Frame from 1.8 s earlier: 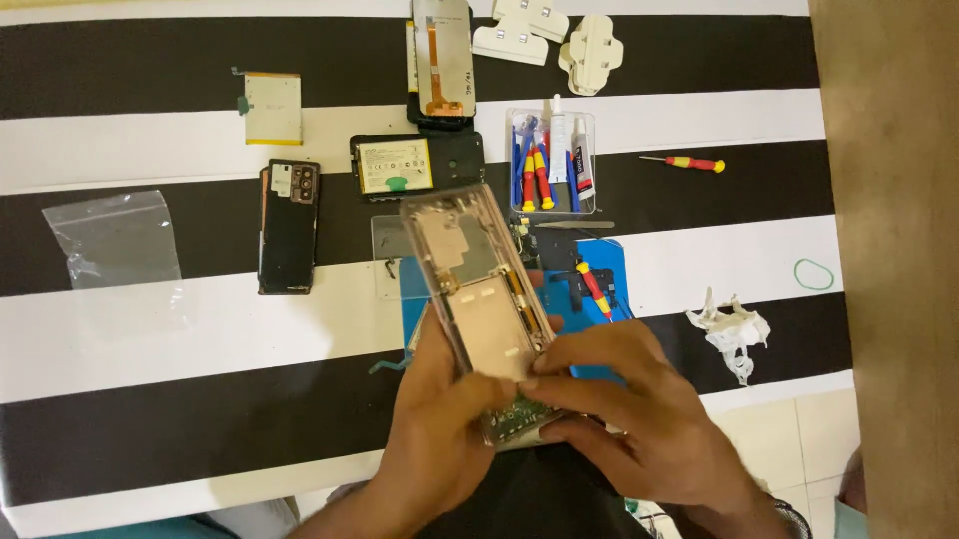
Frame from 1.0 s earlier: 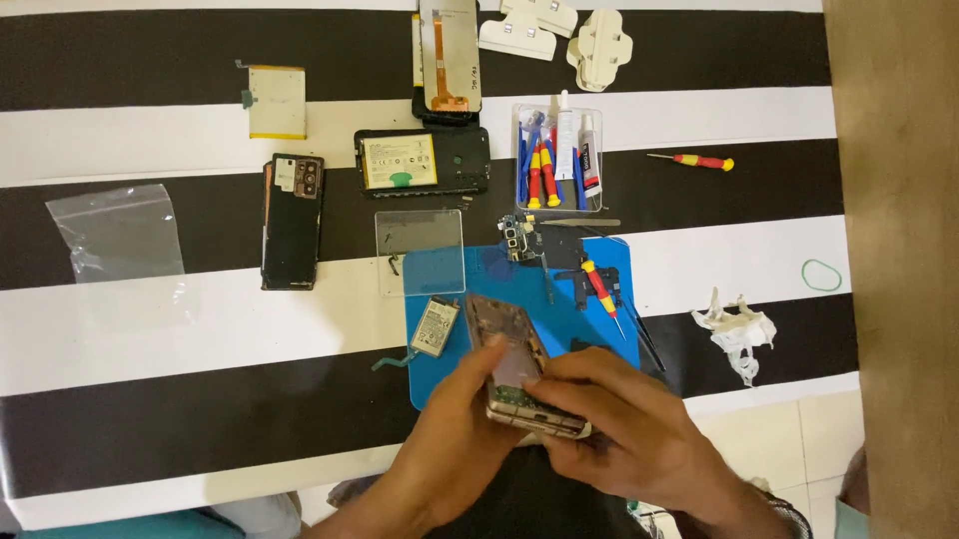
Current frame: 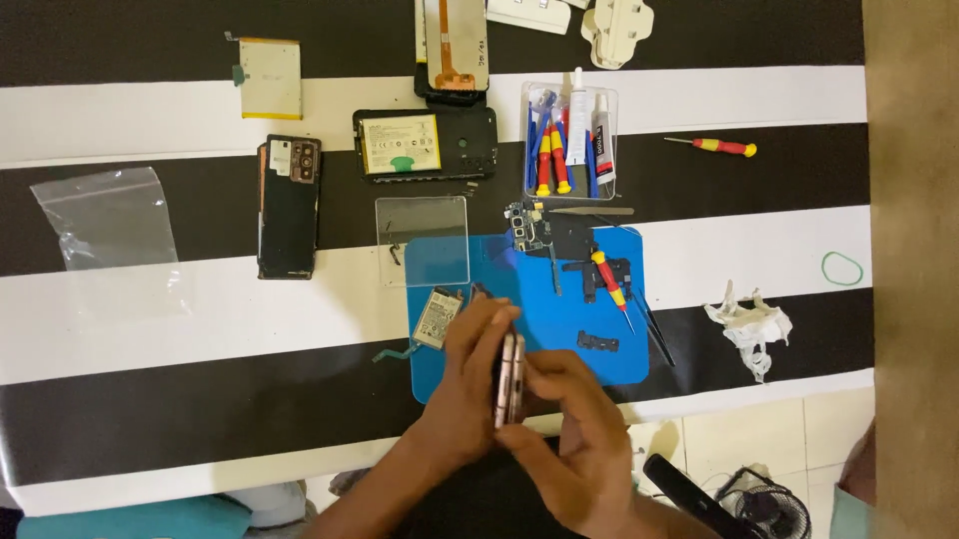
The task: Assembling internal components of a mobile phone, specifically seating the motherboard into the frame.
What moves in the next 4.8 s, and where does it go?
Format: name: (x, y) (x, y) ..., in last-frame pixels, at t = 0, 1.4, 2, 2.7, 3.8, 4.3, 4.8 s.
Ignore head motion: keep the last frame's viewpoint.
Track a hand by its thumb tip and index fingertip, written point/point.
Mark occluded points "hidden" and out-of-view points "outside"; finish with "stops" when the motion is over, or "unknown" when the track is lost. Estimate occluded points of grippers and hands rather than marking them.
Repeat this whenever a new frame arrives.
rose-gold phone frame: (505, 367) (528, 404) (534, 419) (530, 420) (530, 441) stops
left hand: (546, 385)/(506, 317) (573, 464)/(593, 378) (542, 454)/(572, 354) (528, 422)/(561, 318) (524, 390)/(551, 357) (525, 391)/(561, 345) (534, 403)/(561, 362)
right hand: (505, 421)/(520, 377) (582, 418)/(591, 424) (546, 420)/(558, 414) (563, 390)/(546, 362) (543, 403)/(544, 375) (546, 413)/(548, 380) (545, 396)/(544, 377)

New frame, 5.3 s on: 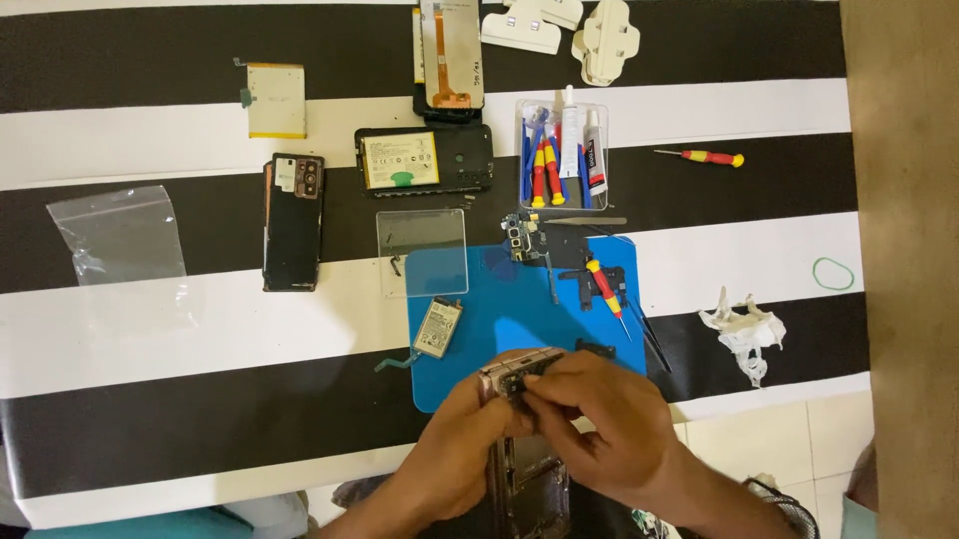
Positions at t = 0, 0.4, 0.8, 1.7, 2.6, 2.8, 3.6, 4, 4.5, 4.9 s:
rose-gold phone frame: (527, 448) (527, 443) (527, 449) (525, 453) (522, 456) (520, 456) (523, 456) (524, 456) (528, 467) (531, 459)
small green circuit board: (527, 374) (527, 374) (525, 393) (530, 389) (523, 385) (524, 385) (530, 391) (529, 391) (534, 404) (537, 427)
left hand: (530, 412)/(555, 364) (522, 406)/(551, 373) (524, 408)/(529, 384) (524, 401)/(518, 377) (516, 395)/(519, 372) (519, 397)/(519, 378) (532, 402)/(519, 378) (530, 402)/(522, 382) (531, 409)/(523, 392) (541, 434)/(521, 407)
right hand: (534, 401)/(535, 382) (532, 397)/(533, 388) (536, 402)/(568, 378) (548, 399)/(538, 354) (538, 399)/(545, 377) (541, 398)/(547, 361) (549, 398)/(540, 363) (549, 396)/(536, 358) (563, 409)/(549, 366) (568, 426)/(565, 377)

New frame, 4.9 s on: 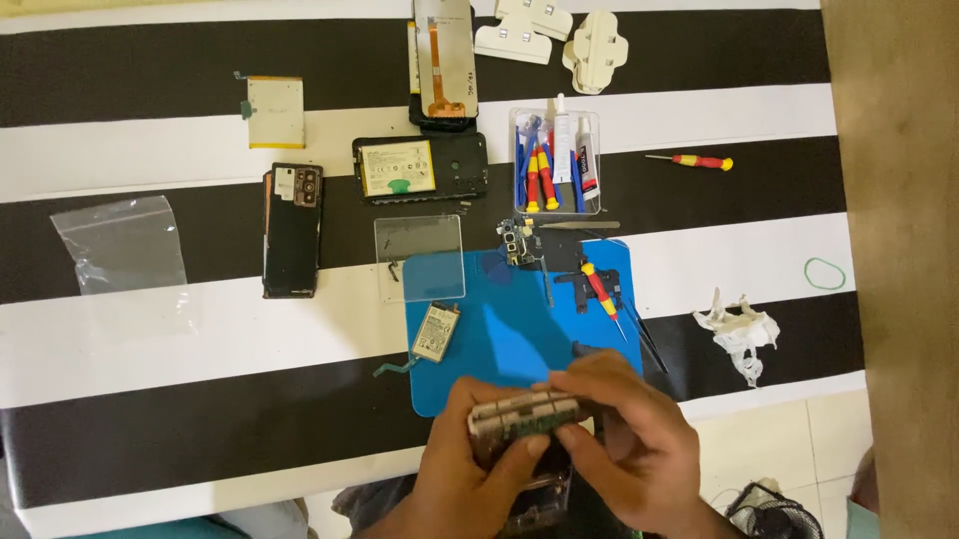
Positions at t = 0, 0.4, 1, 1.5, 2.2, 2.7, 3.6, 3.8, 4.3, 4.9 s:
small green circuit board: (533, 425) (524, 392) (519, 386) (519, 394) (519, 387) (519, 389) (518, 380) stops
left hand: (538, 432)/(518, 407) (530, 409)/(517, 371) (524, 411)/(506, 346) (520, 416)/(516, 367) (522, 409)/(514, 366) (518, 405)/(515, 369) (514, 396)/(511, 361) (513, 392)/(509, 359) (509, 389)/(507, 358) (515, 396)/(514, 364)
right hand: (563, 422)/(559, 374) (555, 406)/(568, 387) (541, 415)/(545, 385) (545, 434)/(550, 398) (546, 425)/(542, 397) (542, 421)/(547, 393) (545, 413)/(540, 375) (539, 410)/(538, 375) (543, 406)/(553, 400) (548, 400)/(530, 372)

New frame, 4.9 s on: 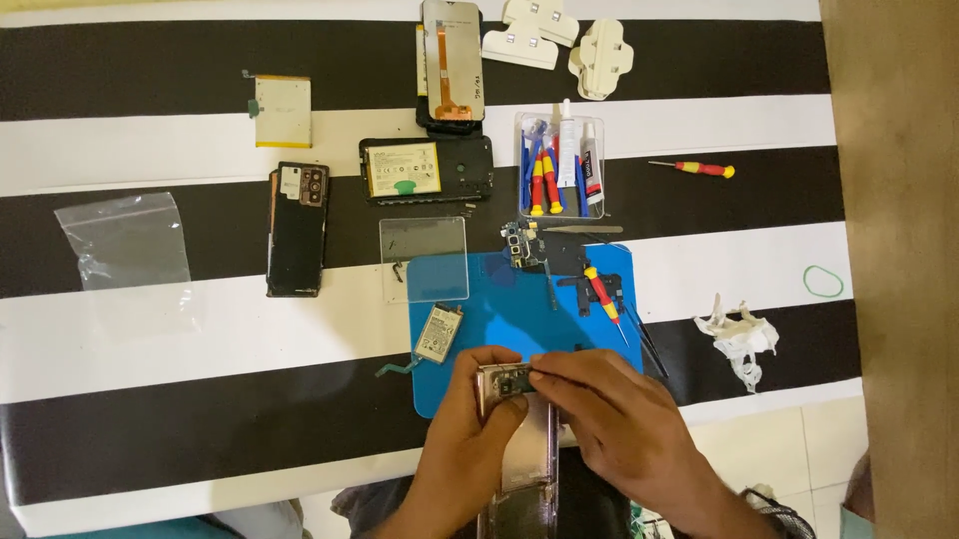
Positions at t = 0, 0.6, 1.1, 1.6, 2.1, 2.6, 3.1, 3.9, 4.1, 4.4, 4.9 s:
small green circuit board: (523, 382) (523, 379) (525, 381) (521, 385) (521, 384) (518, 382) (517, 382) (519, 392) stops
left hand: (519, 398)/(518, 366) (518, 395)/(516, 363) (520, 397)/(519, 368) (522, 397)/(520, 368) (516, 405)/(518, 365) (508, 406)/(516, 366) (505, 411)/(515, 366) (516, 406)/(524, 372) (514, 409)/(519, 376) (508, 418)/(512, 381) (516, 416)/(515, 375)
right hand: (553, 401)/(536, 374) (549, 408)/(536, 376) (560, 401)/(543, 373) (536, 413)/(535, 376) (531, 410)/(529, 370) (528, 409)/(525, 370) (525, 412)/(525, 381) (528, 431)/(533, 400) (531, 433)/(529, 402) (551, 422)/(555, 402) (533, 428)/(542, 397)

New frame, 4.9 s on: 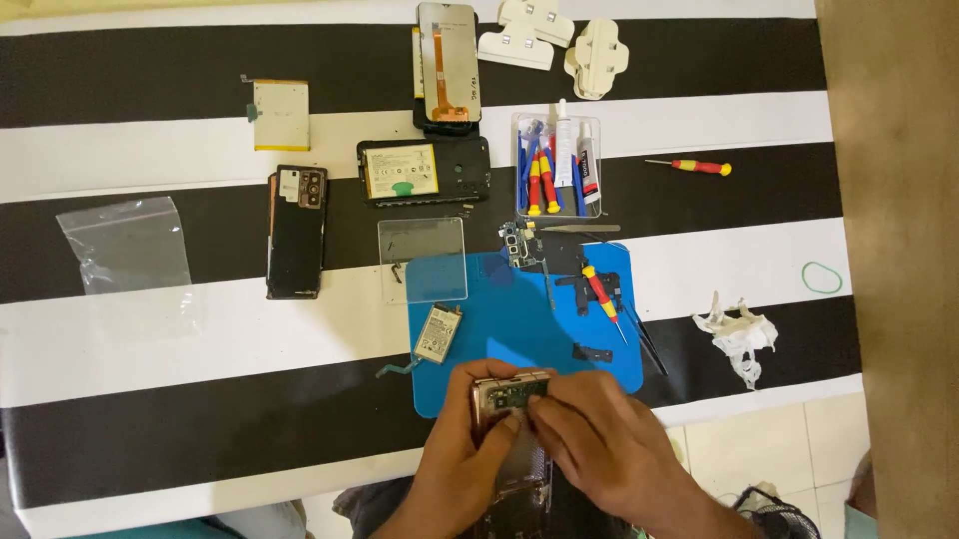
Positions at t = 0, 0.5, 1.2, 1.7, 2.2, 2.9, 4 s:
right hand: (533, 427)/(540, 396) (540, 431)/(546, 409) (527, 416)/(528, 375) (517, 417)/(518, 379) (513, 418)/(514, 386) (522, 418)/(519, 380) (529, 420)/(525, 387)

